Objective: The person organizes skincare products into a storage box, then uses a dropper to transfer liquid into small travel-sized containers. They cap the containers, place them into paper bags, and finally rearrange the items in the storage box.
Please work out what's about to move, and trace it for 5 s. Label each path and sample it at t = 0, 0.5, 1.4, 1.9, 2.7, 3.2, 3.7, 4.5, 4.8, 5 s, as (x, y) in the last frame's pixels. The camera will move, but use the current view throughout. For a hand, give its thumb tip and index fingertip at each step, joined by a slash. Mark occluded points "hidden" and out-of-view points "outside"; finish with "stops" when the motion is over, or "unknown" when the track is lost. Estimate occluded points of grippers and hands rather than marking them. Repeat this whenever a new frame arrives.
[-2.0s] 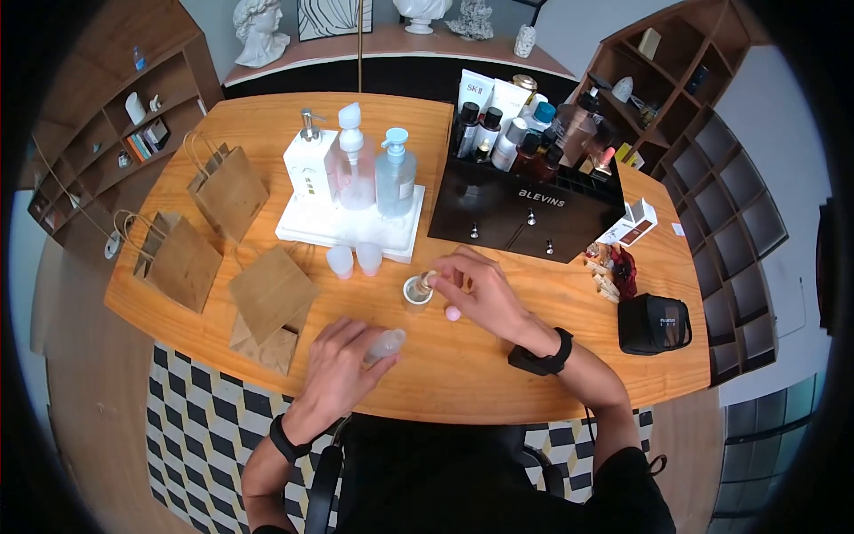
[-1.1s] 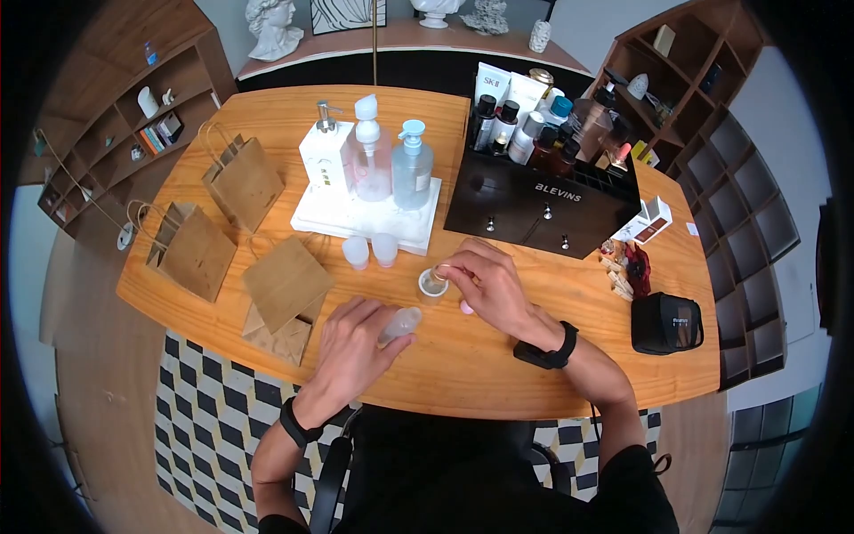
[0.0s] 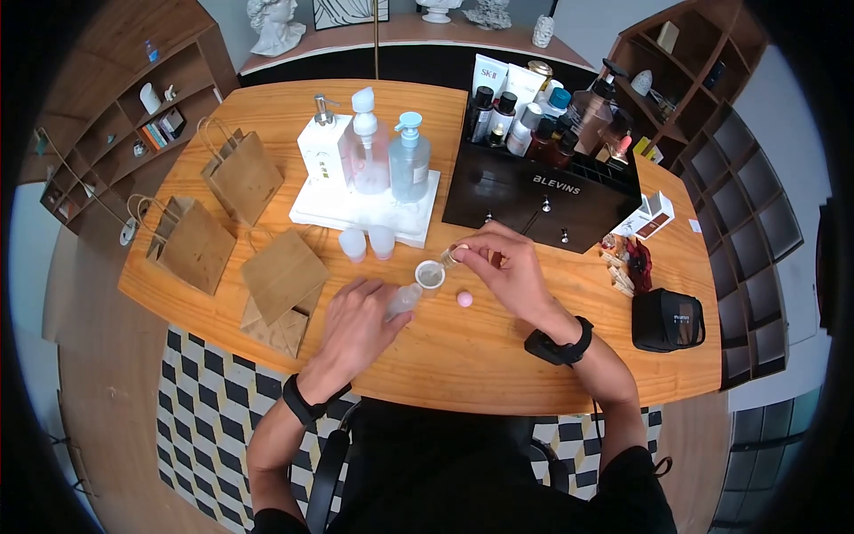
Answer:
glass dropper with gold collar: (451, 255) (460, 252) (435, 277) (439, 276) (439, 273) stops
slim frosted travel bottle: (404, 299) (403, 299) (405, 301) (403, 302) (402, 303) (394, 302) (402, 316) (400, 337) stops
small pink cap: (464, 299) (464, 299) (464, 299) (464, 299) (464, 299) (464, 299) (463, 299) (413, 331) (413, 330) (416, 336)
left hand: (405, 318)/(395, 296) (406, 317)/(393, 299) (412, 316)/(399, 297) (411, 319)/(394, 297) (410, 319)/(395, 296) (402, 319)/(387, 295) (408, 331)/(395, 306) (406, 350)/(400, 324) stops
right hand: (458, 255)/(456, 248) (472, 249)/(469, 241) (446, 272)/(442, 265) (447, 271)/(445, 264) (451, 268)/(447, 262) (444, 264)/(440, 256) (470, 303)/(470, 300) (422, 342)/(409, 324) (420, 342)/(410, 316) (424, 351)/(417, 324)

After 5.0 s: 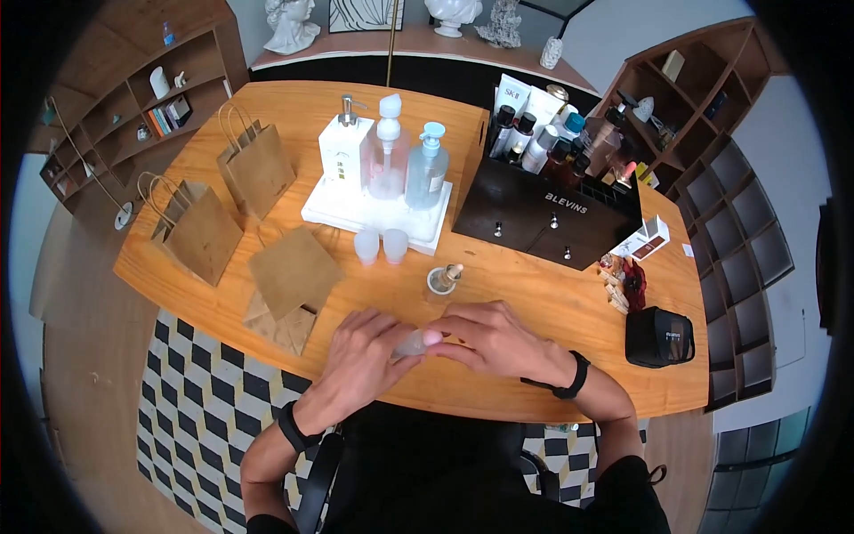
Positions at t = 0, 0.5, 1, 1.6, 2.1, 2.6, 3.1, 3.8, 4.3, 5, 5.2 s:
slim frosted travel bottle: (411, 343) (413, 347) (419, 353) (417, 356) (417, 354) (428, 358) (432, 353) (448, 302) (386, 316) (346, 344) hidden
small pink cap: (432, 338) (435, 344) (442, 352) (438, 357) (447, 355) (457, 358) (463, 354) (496, 307) (428, 322) (350, 358) (327, 361)
brown paper bag with handles: (295, 271) (295, 271) (295, 271) (295, 271) (295, 271) (294, 271) (305, 263) (345, 332) (346, 345) (339, 347) (327, 347)
left hand: (419, 357)/(411, 332) (417, 362)/(416, 338) (419, 365)/(420, 340) (422, 368)/(421, 345) (388, 361)/(372, 321) (262, 278)/(240, 270) (273, 268)/(250, 260) (308, 344)/(305, 312) (317, 364)/(320, 339) (341, 379)/(320, 348) (331, 360)/(310, 345)
right hand: (437, 353)/(432, 326) (440, 358)/(439, 334) (441, 367)/(441, 341) (455, 362)/(440, 342) (450, 365)/(445, 349) (457, 367)/(454, 350) (462, 364)/(460, 346) (482, 318)/(486, 293) (429, 329)/(421, 299) (380, 353)/(375, 341) (364, 350)/(352, 339)

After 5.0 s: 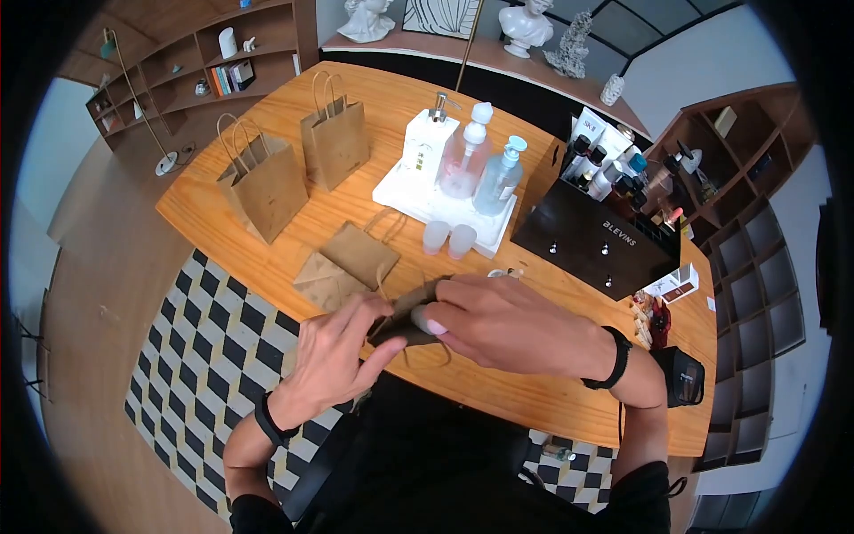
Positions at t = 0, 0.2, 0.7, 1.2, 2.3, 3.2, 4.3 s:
small pink cap: (436, 326) (415, 325) hidden hidden hidden hidden hidden
brown paper bag with handles: (407, 320) (396, 318) (408, 326) (411, 336) (412, 321) (361, 287) (299, 207)
left hand: (404, 351)/(390, 317) (400, 330)/(381, 313) (368, 345)/(384, 326) (374, 358)/(397, 334) (368, 339)/(349, 305) (328, 330)/(322, 335) (309, 272)/(293, 283)
right hand: (452, 330)/(450, 319) (436, 326)/(429, 313) (447, 322)/(436, 311) (429, 343)/(427, 338) (485, 339)/(482, 316) (471, 370)/(475, 353) (471, 383)/(472, 368)

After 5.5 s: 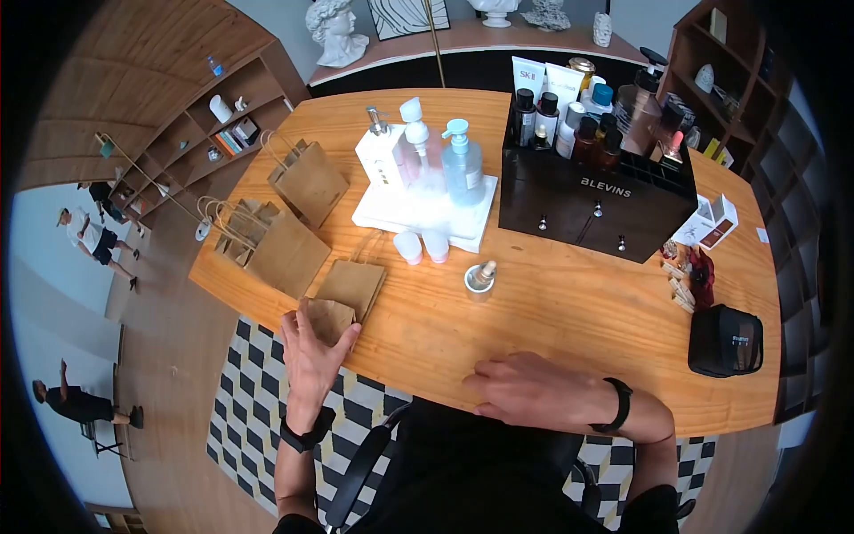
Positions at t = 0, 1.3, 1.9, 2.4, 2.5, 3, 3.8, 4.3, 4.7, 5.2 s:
wide frosted travel bottle: (436, 243) (423, 242) (479, 327) (508, 330) (508, 328) (482, 361) (481, 351) (476, 347) (469, 349) (464, 351)
wide pink cap: (439, 259) (442, 250) (502, 305) (519, 295) (519, 294) (485, 338) (497, 325) (485, 333) (484, 337) (475, 344)
left hand: (354, 331)/(304, 300) (425, 256)/(431, 232) (456, 341)/(458, 305) (459, 363)/(472, 343) (462, 362)/(473, 343) (489, 374)/(490, 345) (487, 368)/(476, 335) (496, 356)/(480, 336) (485, 361)/(477, 337) (476, 365)/(468, 342)
right hand: (476, 412)/(488, 392) (505, 378)/(504, 353) (494, 329)/(484, 295) (518, 306)/(493, 283) (519, 305)/(492, 283) (490, 357)/(467, 338) (474, 334)/(489, 326) (476, 321)/(492, 322) (469, 349)/(466, 323) (471, 367)/(464, 332)

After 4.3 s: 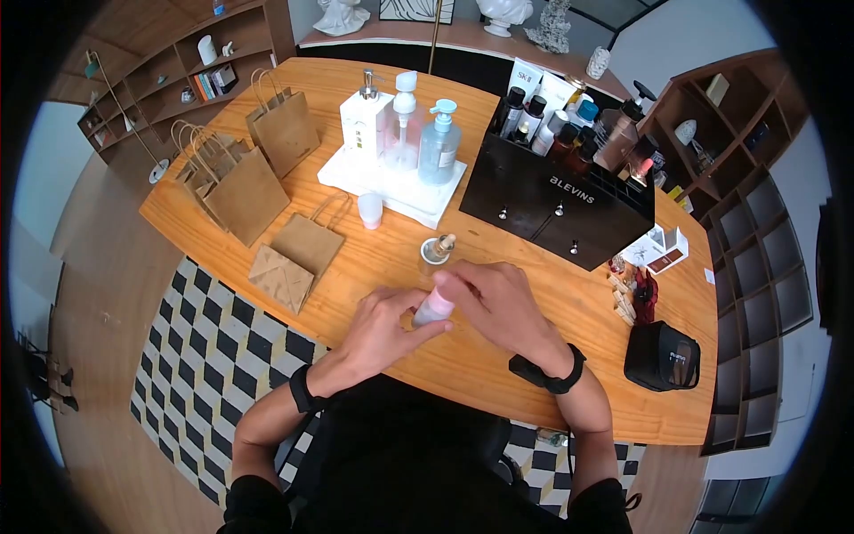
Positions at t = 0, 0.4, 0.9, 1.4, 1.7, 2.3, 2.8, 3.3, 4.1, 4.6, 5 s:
wide frosted travel bottle: (427, 314) (418, 317) (412, 318) (410, 314) (403, 302) (385, 285) (387, 279) (393, 272) (400, 265) stops
wide pink cap: (440, 299) (438, 304) (429, 309) (428, 305) (459, 281) (469, 269) stops
left hand: (447, 326)/(432, 304) (434, 330)/(429, 305) (424, 334)/(418, 310) (419, 329)/(413, 305) (412, 320)/(404, 296) (397, 302)/(387, 277) (398, 297)/(386, 270) (400, 289)/(391, 265) (400, 282)/(397, 254) stops
right hand: (435, 284)/(448, 291) (423, 312)/(423, 287) (424, 331)/(420, 295) (431, 320)/(423, 295) (461, 295)/(455, 260) (471, 253)/(474, 236) (448, 242)/(448, 236) (458, 234)/(461, 231) (458, 233)/(458, 230) (462, 234)/(466, 234) (460, 234)/(466, 233)

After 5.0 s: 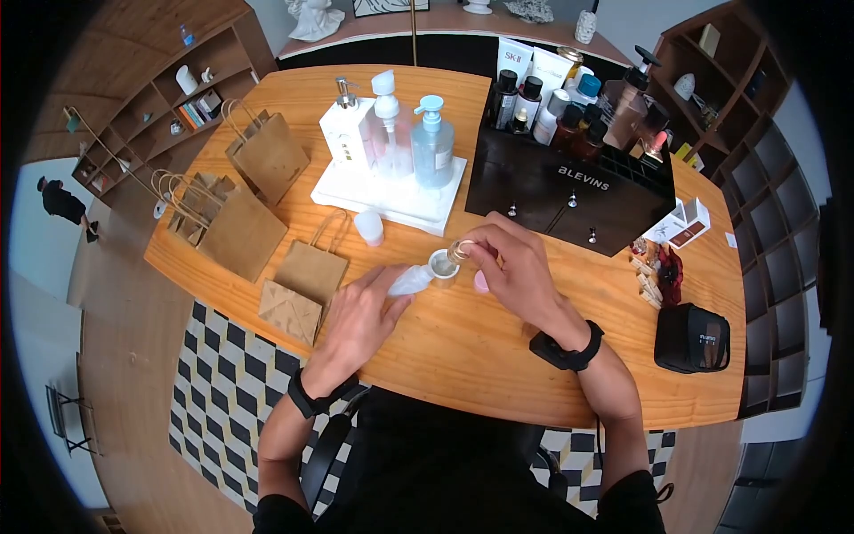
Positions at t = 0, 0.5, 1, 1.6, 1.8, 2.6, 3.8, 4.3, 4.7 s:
right hand: (467, 247)/(472, 245) (478, 238)/(479, 234) (466, 244)/(464, 242) (459, 249)/(456, 244) (468, 241)/(462, 238) (471, 242)/(470, 234) (464, 251)/(468, 246) (459, 256)/(461, 251) (487, 278)/(488, 264)

